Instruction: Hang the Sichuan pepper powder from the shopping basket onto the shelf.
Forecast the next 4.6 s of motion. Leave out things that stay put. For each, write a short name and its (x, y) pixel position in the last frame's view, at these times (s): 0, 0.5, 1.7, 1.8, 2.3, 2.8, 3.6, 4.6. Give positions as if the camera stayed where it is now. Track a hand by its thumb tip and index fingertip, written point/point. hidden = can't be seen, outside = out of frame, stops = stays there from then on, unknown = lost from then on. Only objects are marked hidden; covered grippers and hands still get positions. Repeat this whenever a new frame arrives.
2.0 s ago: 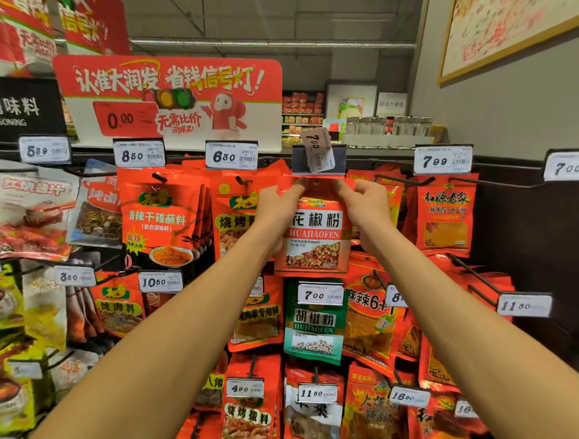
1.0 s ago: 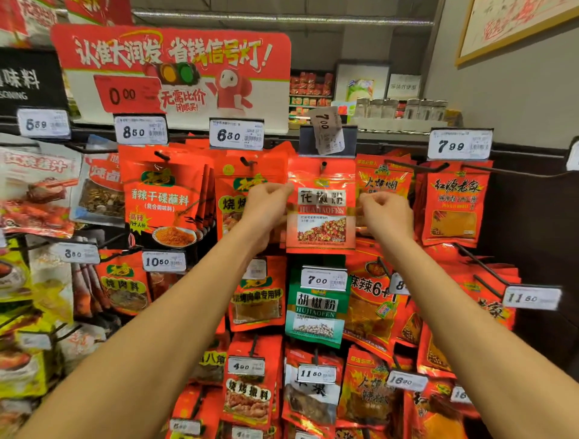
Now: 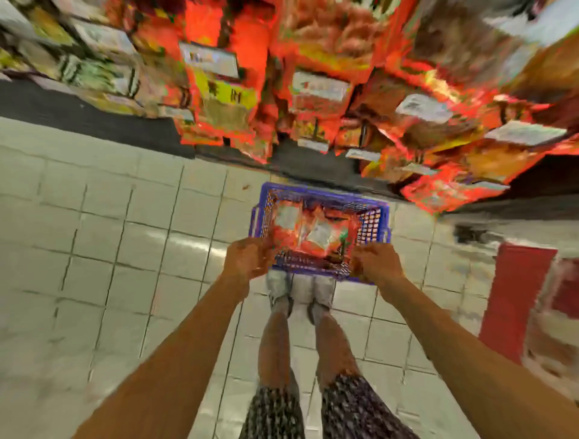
red Sichuan pepper powder packet: (321, 234) (321, 234) (303, 237) (296, 245) (278, 243) (286, 244) (311, 147) hidden
red Sichuan pepper powder packet: hidden hidden (304, 249) (304, 249) (312, 244) (320, 235) (482, 163) hidden
left hand: (263, 245)/(272, 245) (274, 255)/(276, 255) (282, 254)/(286, 252) (289, 252)/(287, 246) (277, 243)/(278, 237) (282, 245)/(283, 238) (293, 102)/(305, 100) unknown
right hand: (355, 254)/(352, 263) (321, 261)/(320, 263) (308, 244)/(308, 243) (300, 247)/(300, 248) (323, 256)/(305, 242) (326, 233)/(321, 229) (522, 86)/(519, 76) unknown

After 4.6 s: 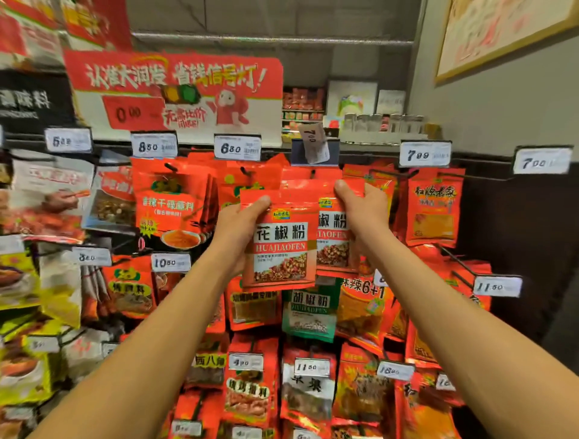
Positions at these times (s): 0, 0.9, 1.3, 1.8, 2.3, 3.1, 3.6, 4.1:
red Sichuan pepper powder packet: (280, 239) (293, 222) (315, 211) (309, 214) (314, 208) stops
red Sichuan pepper powder packet: (336, 227) (333, 212) hidden hidden hidden hidden hidden hidden
left hand: (270, 200)/(272, 206) (282, 178)/(284, 190) (304, 171)/(303, 178) (303, 174)/(295, 186) (270, 207)/(272, 205) outside outside outside
right hand: (336, 180)/(335, 192) (339, 169)/(340, 181) (340, 167)/(340, 190) (324, 181)/(329, 199) (353, 204)/(346, 215) outside outside outside

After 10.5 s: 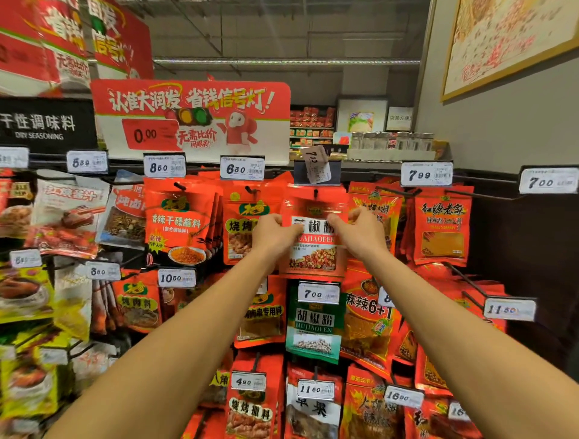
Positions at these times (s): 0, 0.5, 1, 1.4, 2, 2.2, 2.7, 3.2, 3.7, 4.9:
red Sichuan pepper powder packet: hidden hidden hidden outside outside outside outside outside outside (250, 334)
red Sichuan pepper powder packet: hidden hidden hidden hidden hidden hidden outside outside outside (317, 334)
left hand: (301, 223)/(294, 230) (300, 222)/(285, 231) (256, 277)/(260, 283) outside outside outside outside outside outside (241, 296)/(247, 296)
right hand: (330, 213)/(342, 222) (326, 213)/(330, 225) (351, 289)/(343, 297) outside outside outside outside outside outside (323, 290)/(320, 302)

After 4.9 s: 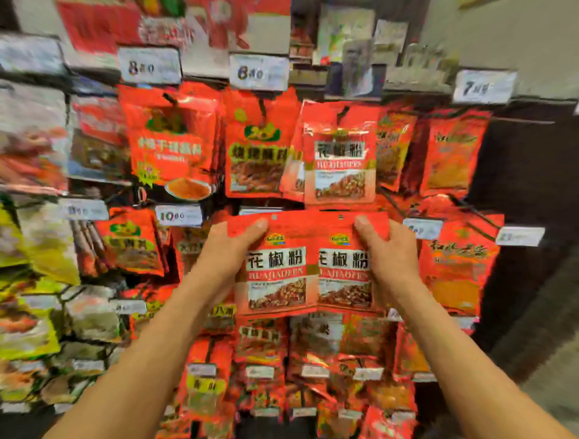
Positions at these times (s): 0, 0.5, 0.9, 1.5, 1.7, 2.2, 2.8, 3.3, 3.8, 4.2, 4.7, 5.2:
red Sichuan pepper powder packet: (275, 264) (309, 184) (316, 171) (334, 162) (343, 157) (340, 158) (337, 155) (340, 149) (336, 159) stops
red Sichuan pepper powder packet: (348, 262) (364, 156) (367, 154) (378, 158) hidden hidden hidden hidden hidden hidden hidden hidden
left hand: (265, 226)/(271, 226) (306, 124)/(303, 132) (313, 110)/(312, 119) (333, 102)/(330, 112) (340, 100)/(334, 106) (340, 104)/(330, 114) (319, 136)/(314, 146) (309, 177)/(305, 167) (249, 315)/(254, 324) outside outside outside
right hand: (356, 217)/(355, 230) (366, 105)/(362, 115) (366, 103)/(366, 123) (387, 97)/(376, 113) (389, 105)/(383, 111) (374, 118)/(374, 147) (354, 136)/(368, 150) (369, 154)/(368, 162) (343, 322)/(343, 335) outside outside outside

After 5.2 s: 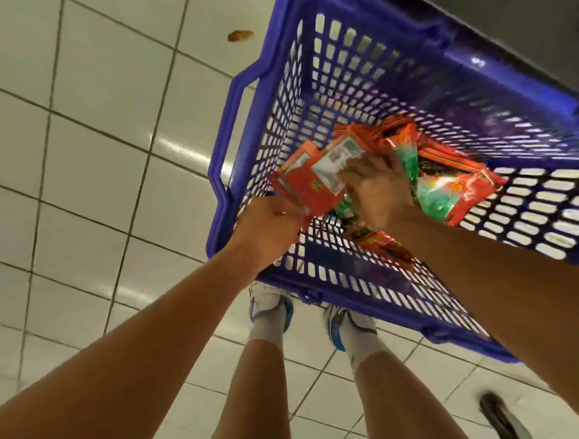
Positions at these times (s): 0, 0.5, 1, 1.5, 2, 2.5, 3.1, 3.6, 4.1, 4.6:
red Sichuan pepper powder packet: (327, 175) (304, 181) (284, 170) hidden hidden hidden hidden hidden hidden hidden
red Sichuan pepper powder packet: (295, 163) (311, 172) (322, 178) (474, 164) hidden hidden hidden hidden hidden hidden
left hand: (295, 214)/(304, 224) (301, 197)/(291, 176) (282, 188)/(279, 164) (307, 189)/(376, 158) unknown
right hand: (353, 195)/(343, 173) (348, 191)/(342, 175) (321, 210)/(309, 178) (501, 176)/(464, 160) unknown

